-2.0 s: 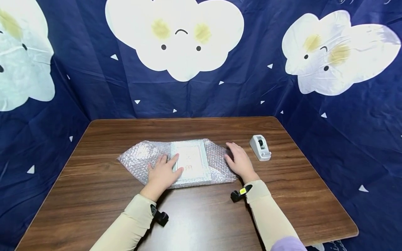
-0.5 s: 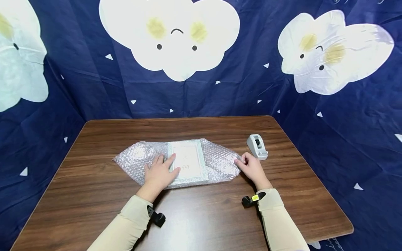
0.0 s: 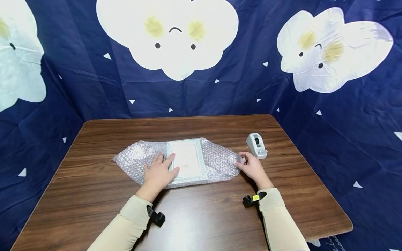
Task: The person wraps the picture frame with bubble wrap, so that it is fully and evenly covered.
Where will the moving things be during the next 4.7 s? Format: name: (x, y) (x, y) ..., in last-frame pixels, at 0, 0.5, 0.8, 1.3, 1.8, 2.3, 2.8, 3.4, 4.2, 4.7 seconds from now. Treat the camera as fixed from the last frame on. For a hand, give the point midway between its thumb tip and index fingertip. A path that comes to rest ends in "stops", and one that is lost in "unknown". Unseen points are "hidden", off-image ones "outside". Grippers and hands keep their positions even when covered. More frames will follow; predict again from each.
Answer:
clear bubble wrap sheet: (179, 162) (179, 162) (179, 162) (178, 162) (176, 162) (172, 162) (169, 163) (166, 163) stops
right hand: (232, 160) (236, 156) (238, 153) (233, 145) (217, 140) (200, 141) (186, 144) (175, 150) (174, 157) (174, 158)

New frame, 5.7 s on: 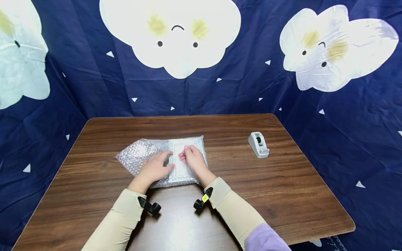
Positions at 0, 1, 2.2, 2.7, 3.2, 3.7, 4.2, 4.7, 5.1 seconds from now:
right hand: (178, 150) (180, 148) (189, 142) (190, 140) (189, 145) (189, 160) (187, 162) stops

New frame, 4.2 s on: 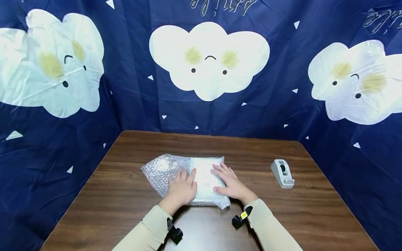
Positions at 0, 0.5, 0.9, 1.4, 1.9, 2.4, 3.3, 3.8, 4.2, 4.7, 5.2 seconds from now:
clear bubble wrap sheet: (188, 180) (188, 180) (188, 180) (189, 181) (188, 180) (188, 179) (192, 177) (194, 177) (197, 177) (200, 178) (202, 178)
left hand: (190, 176) (166, 158) (143, 158) (142, 166) (142, 167) (143, 162) (155, 148) (160, 149) (169, 149) (178, 151) (188, 156)

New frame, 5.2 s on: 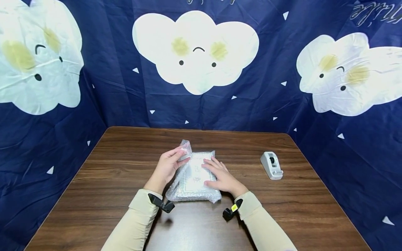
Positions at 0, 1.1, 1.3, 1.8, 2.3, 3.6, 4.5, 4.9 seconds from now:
left hand: (178, 152) (192, 160) (191, 159) (192, 160) (187, 158) (191, 168) (190, 167) unknown
right hand: (197, 174) (196, 169) (197, 168) (201, 166) (204, 168) (210, 166) (202, 162) (211, 159)

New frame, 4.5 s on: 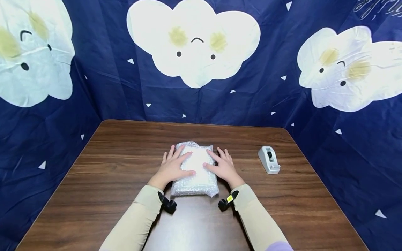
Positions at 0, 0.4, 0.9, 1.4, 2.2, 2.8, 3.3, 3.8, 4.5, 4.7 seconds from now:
right hand: (200, 157) (209, 154) (258, 153) (272, 163) (269, 165) (278, 169) (275, 169) stops

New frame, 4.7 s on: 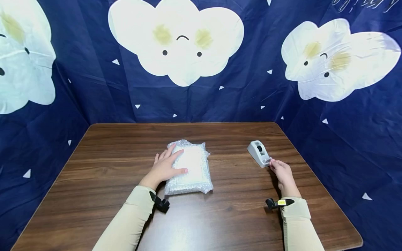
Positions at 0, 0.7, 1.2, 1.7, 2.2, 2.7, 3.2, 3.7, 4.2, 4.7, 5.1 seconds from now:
strip of clear tape: (269, 161) (270, 163) (273, 164) (270, 167) (270, 164) (251, 161) (225, 156) (216, 153) (209, 156) stops
right hand: (266, 162) (270, 167) (271, 171) (270, 173) (267, 167) (247, 163) (221, 159) (212, 156) (205, 158) (202, 161) (205, 162)

